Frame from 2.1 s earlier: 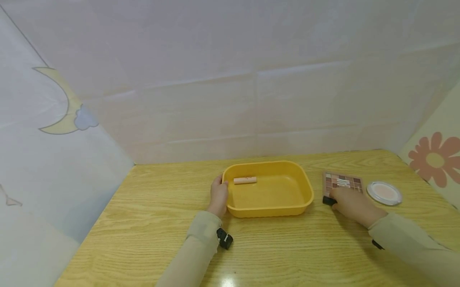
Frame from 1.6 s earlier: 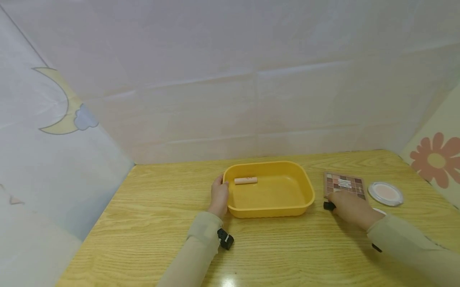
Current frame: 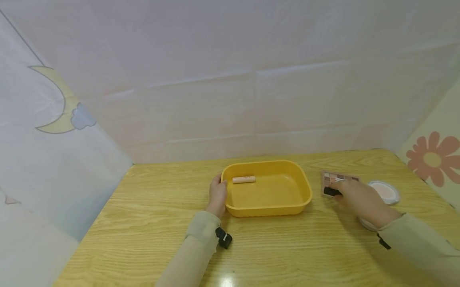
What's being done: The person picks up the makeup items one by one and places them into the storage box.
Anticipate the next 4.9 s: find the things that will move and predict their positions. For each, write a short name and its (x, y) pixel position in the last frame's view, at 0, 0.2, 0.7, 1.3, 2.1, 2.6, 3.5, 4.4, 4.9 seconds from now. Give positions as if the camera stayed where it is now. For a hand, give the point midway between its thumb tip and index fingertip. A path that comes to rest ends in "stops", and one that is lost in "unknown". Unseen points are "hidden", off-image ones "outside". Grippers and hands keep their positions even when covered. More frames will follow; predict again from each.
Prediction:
black lipstick tube: (333, 192) (333, 191) (329, 187) (322, 183) (312, 178) (304, 177) (296, 178) (283, 179) (276, 181)
right hand: (337, 199) (336, 196) (329, 190) (324, 188) (313, 181) (305, 180) (297, 183) (288, 186) (280, 187)

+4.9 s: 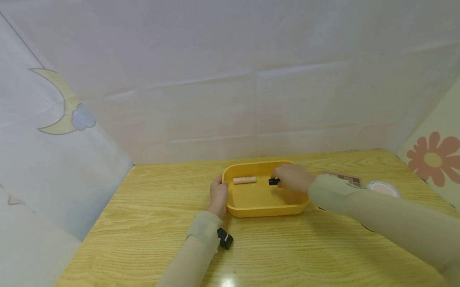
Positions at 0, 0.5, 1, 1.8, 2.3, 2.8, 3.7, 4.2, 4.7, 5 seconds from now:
black lipstick tube: (276, 181) (273, 180) (268, 179) (265, 178) (263, 176) (262, 178) (260, 179) stops
right hand: (281, 187) (278, 185) (274, 183) (271, 181) (271, 179) (269, 177) stops

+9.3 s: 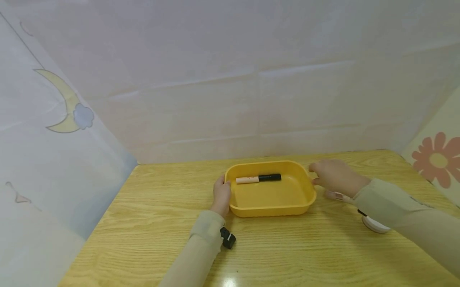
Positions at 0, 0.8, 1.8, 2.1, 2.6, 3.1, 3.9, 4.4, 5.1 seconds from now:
square eyeshadow palette: (339, 195) (339, 195) (339, 195) (339, 195) (339, 195) (339, 195) (344, 185) (341, 182) (345, 182)
right hand: (317, 181) (328, 182) (333, 184) (334, 186) (336, 186) (336, 186) (336, 184) (335, 182) (337, 177)

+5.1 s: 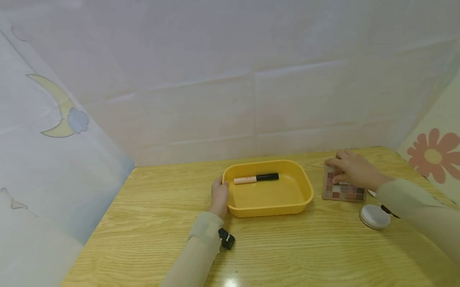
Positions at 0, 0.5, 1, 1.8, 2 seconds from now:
right hand: (334, 175) (336, 175) (339, 171) (353, 156) (355, 154)

